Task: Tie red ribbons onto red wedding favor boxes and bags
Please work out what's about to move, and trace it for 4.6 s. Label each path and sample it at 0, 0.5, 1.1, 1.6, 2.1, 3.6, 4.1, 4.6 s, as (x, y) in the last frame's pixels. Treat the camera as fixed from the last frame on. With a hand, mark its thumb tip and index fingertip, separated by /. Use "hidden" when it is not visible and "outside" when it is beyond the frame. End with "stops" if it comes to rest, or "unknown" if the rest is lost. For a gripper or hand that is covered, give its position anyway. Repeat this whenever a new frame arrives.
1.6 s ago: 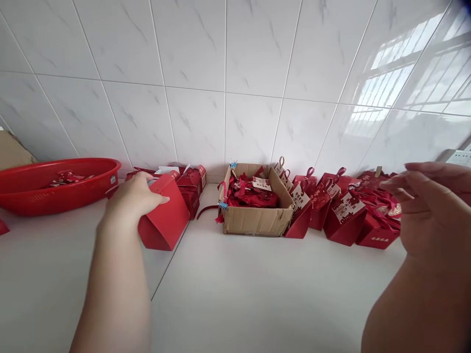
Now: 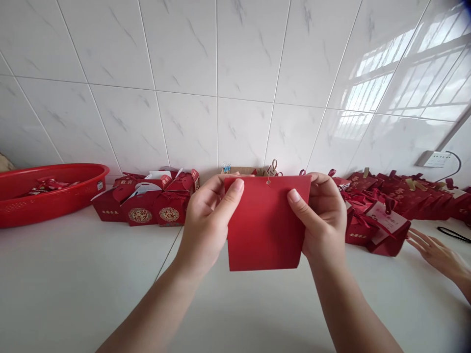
plain red favor box: (266, 222) (241, 223) (230, 250) (242, 288) stops
cardboard box of red ribbons: (247, 173) (247, 173) (247, 200) (247, 196) (248, 197) stops
white folded wedding card tag: (261, 184) (261, 184) (261, 184) (261, 184) (261, 184) (253, 177) (249, 177) (246, 194)
left hand: (243, 180)/(246, 185) (238, 181)/(233, 186) (231, 226)/(220, 226) (238, 222)/(234, 230) (236, 228)/(237, 230) (246, 246)/(250, 248) (246, 250)/(249, 247) (248, 250)/(248, 246)
right hand: (292, 190)/(304, 186) (299, 181)/(297, 178) (268, 209)/(263, 214) (276, 242)/(268, 244) (276, 271)/(266, 260) (254, 196)/(257, 190) (258, 193)/(257, 191) (260, 167)/(256, 177)

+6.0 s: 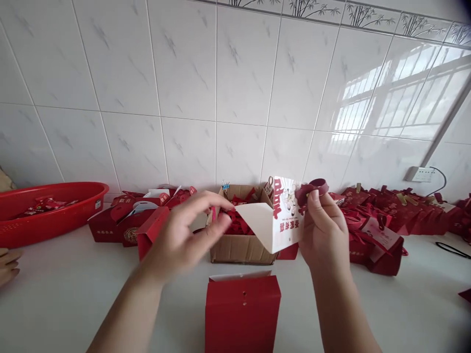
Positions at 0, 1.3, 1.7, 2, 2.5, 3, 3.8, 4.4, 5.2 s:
plain red favor box: (242, 314) (250, 314) (258, 277) (258, 272) (257, 268) (256, 274) (253, 276) (245, 283) (235, 322)
white folded wedding card tag: (280, 216) (318, 242) (283, 221) (287, 211) (282, 208) (285, 227) (274, 248) (270, 260) (282, 252)
dark red ribbon strap: (312, 190) (337, 202) (295, 198) (301, 195) (297, 197) (291, 199) (274, 223) (262, 231) (295, 223)
left hand: (227, 217)/(229, 211) (242, 285)/(260, 246) (252, 253)/(249, 208) (253, 249)/(245, 192) (256, 250)/(249, 238) (258, 251)/(250, 241) (251, 258)/(245, 247) (232, 256)/(228, 253) (206, 250)/(211, 254)
right hand: (312, 190)/(309, 190) (339, 211)/(324, 203) (294, 197)/(288, 204) (300, 192)/(298, 200) (292, 193)/(290, 200) (285, 206)/(280, 209) (272, 233)/(270, 235) (261, 245)/(266, 248) (293, 246)/(287, 244)

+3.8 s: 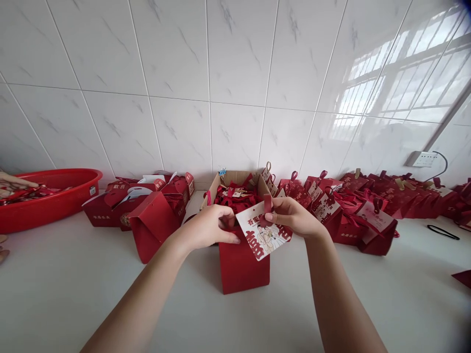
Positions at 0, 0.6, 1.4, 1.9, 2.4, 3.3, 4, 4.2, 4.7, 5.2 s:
plain red favor box: (244, 257) (237, 263) (226, 298) (221, 275) (219, 267) (222, 269) (229, 272) stops
white folded wedding card tag: (263, 230) (250, 238) (266, 228) (227, 244) (247, 238) (225, 247) (228, 259) stops
dark red ribbon strap: (267, 207) (254, 214) (286, 205) (235, 224) (249, 214) (248, 246) (250, 221) (246, 226) (243, 228) (240, 233)
left hand: (243, 241)/(238, 230) (225, 239)/(221, 236) (197, 233)/(204, 237) (200, 233)/(194, 238) (210, 245)/(208, 244) (215, 250)/(209, 249) (217, 252)/(216, 245) (218, 251)/(217, 245) stops
right hand: (265, 217)/(262, 219) (252, 228)/(258, 230) (283, 228)/(278, 227) (229, 245)/(244, 241) (243, 230)/(253, 236) (251, 259)/(258, 266) (252, 234)/(258, 238) (247, 236)/(262, 238) (245, 238)/(260, 241) (244, 242)/(257, 245)

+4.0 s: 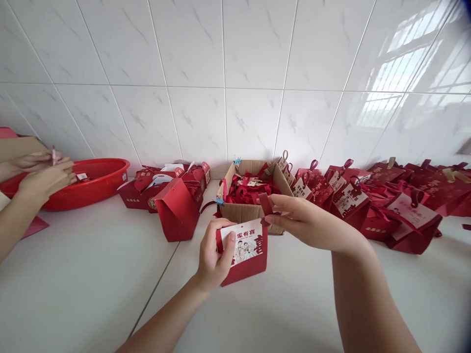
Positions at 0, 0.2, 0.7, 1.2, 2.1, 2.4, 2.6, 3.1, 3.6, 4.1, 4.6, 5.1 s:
plain red favor box: (244, 253) (243, 253) (244, 254) (244, 254) (245, 254) (245, 254) (245, 254) (243, 253) (244, 251) (263, 241) (255, 218) (261, 209)
white folded wedding card tag: (243, 241) (243, 241) (244, 242) (244, 242) (245, 244) (244, 243) (244, 243) (245, 241) (246, 239) (271, 212) (262, 207) (268, 202)
dark red ribbon strap: (266, 205) (261, 210) (257, 212) (255, 216) (255, 217) (255, 217) (255, 217) (273, 203) (313, 164) (415, 169) (349, 237) (342, 213)
left hand: (232, 233)/(231, 227) (233, 233)/(232, 227) (236, 233)/(232, 226) (236, 233)/(233, 226) (238, 233)/(232, 228) (239, 233)/(233, 228) (239, 233)/(233, 228) (236, 233)/(231, 231) (237, 227)/(232, 226) (266, 175)/(246, 184) (258, 200)/(254, 208) (257, 206)/(272, 213)
right hand: (267, 218)/(273, 222) (262, 220)/(277, 223) (260, 222)/(275, 225) (259, 226)/(272, 229) (259, 227)/(266, 232) (260, 228)/(264, 232) (260, 228)/(264, 232) (276, 214)/(283, 219) (322, 185)/(318, 186) (373, 204)/(382, 197) (303, 203)/(300, 206) (288, 200)/(295, 206)

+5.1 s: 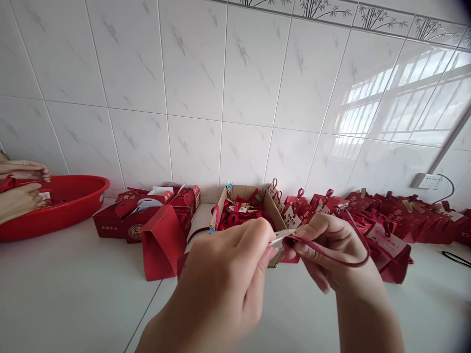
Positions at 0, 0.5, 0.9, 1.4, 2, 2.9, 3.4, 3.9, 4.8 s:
plain red favor box: (271, 252) (273, 253) (266, 252) (274, 251) (278, 248) (269, 253) (271, 255) (273, 255) (280, 258)
white folded wedding card tag: (277, 244) (280, 243) (272, 243) (281, 239) (286, 236) (270, 244) (274, 246) (277, 246) (286, 248)
dark red ribbon strap: (342, 257) (336, 256) (334, 286) (341, 283) (336, 226) (301, 207) (345, 250) (351, 271) (371, 287)
left hand: (268, 249)/(281, 256) (263, 252)/(278, 264) (267, 244)/(277, 249) (271, 250)/(284, 253) (272, 251)/(287, 253) (270, 245)/(279, 240) (269, 247)/(276, 249) (272, 247)/(282, 239) (276, 255)/(293, 251)
right hand: (293, 241)/(299, 247) (292, 250)/(301, 255) (299, 249)/(303, 252) (292, 248)/(292, 249) (287, 245)/(305, 230) (287, 241)/(296, 227) (294, 242)/(298, 244) (297, 242)/(301, 247) (302, 246)/(300, 243)

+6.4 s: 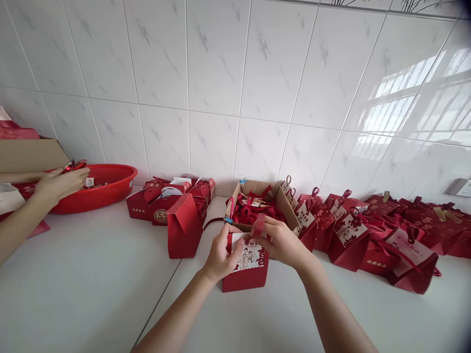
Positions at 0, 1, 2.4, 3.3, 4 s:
dark red ribbon strap: (258, 227) (256, 228) (261, 231) (260, 231) (300, 233)
left hand: (244, 241)/(240, 238) (243, 242)/(239, 239) (247, 248)/(243, 247) (247, 247)/(242, 247) (249, 244)/(241, 243)
right hand: (253, 238)/(251, 239) (251, 241)/(247, 240) (254, 246)/(257, 246) (255, 241)/(256, 243) (298, 242)/(301, 236)

